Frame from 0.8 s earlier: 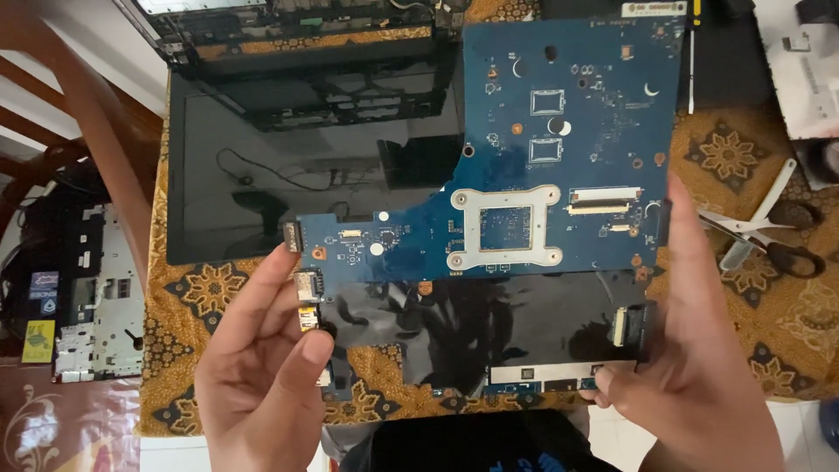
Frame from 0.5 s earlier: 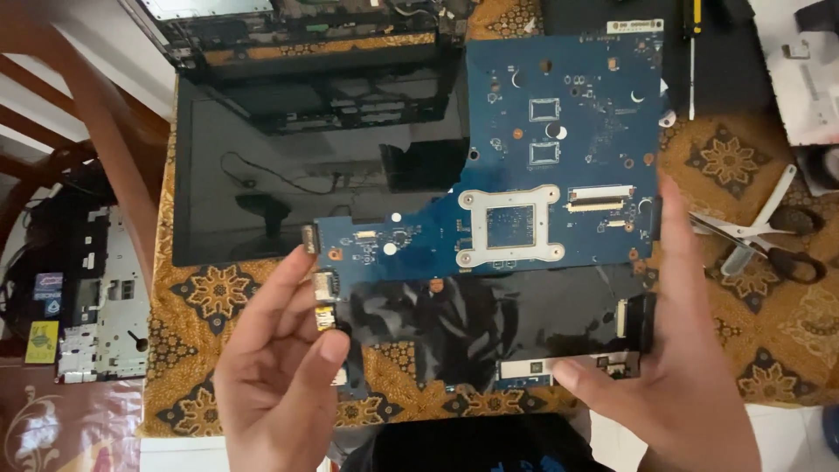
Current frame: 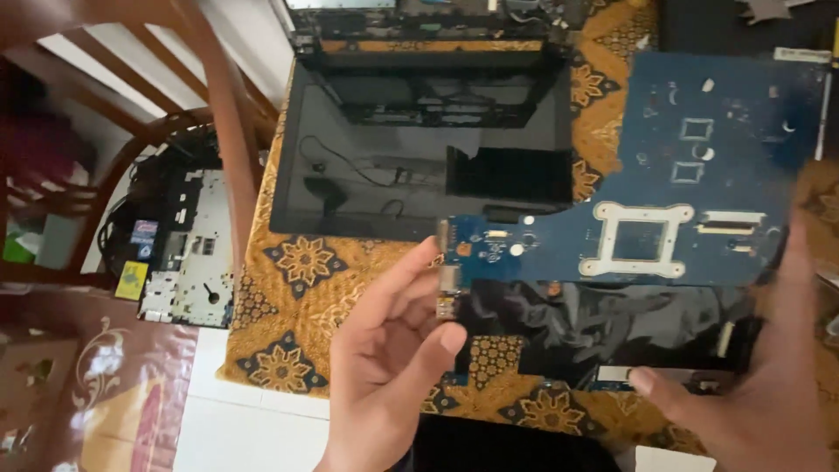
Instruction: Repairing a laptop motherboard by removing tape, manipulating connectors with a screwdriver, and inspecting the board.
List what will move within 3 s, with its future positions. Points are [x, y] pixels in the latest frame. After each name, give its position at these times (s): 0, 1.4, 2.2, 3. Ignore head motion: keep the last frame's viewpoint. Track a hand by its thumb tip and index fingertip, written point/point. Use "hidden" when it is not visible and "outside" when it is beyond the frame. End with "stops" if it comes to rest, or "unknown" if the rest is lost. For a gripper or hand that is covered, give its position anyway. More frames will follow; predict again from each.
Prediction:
blue laptop motherboard: [636, 253] [634, 274] [602, 257] [606, 308]
left hand: [450, 327]/[425, 246] [453, 277]/[453, 250] [476, 322]/[478, 291] [501, 344]/[497, 286]
right hand: [633, 350]/[790, 202] [661, 284]/[652, 265] [677, 317]/[681, 322] [674, 345]/[685, 347]

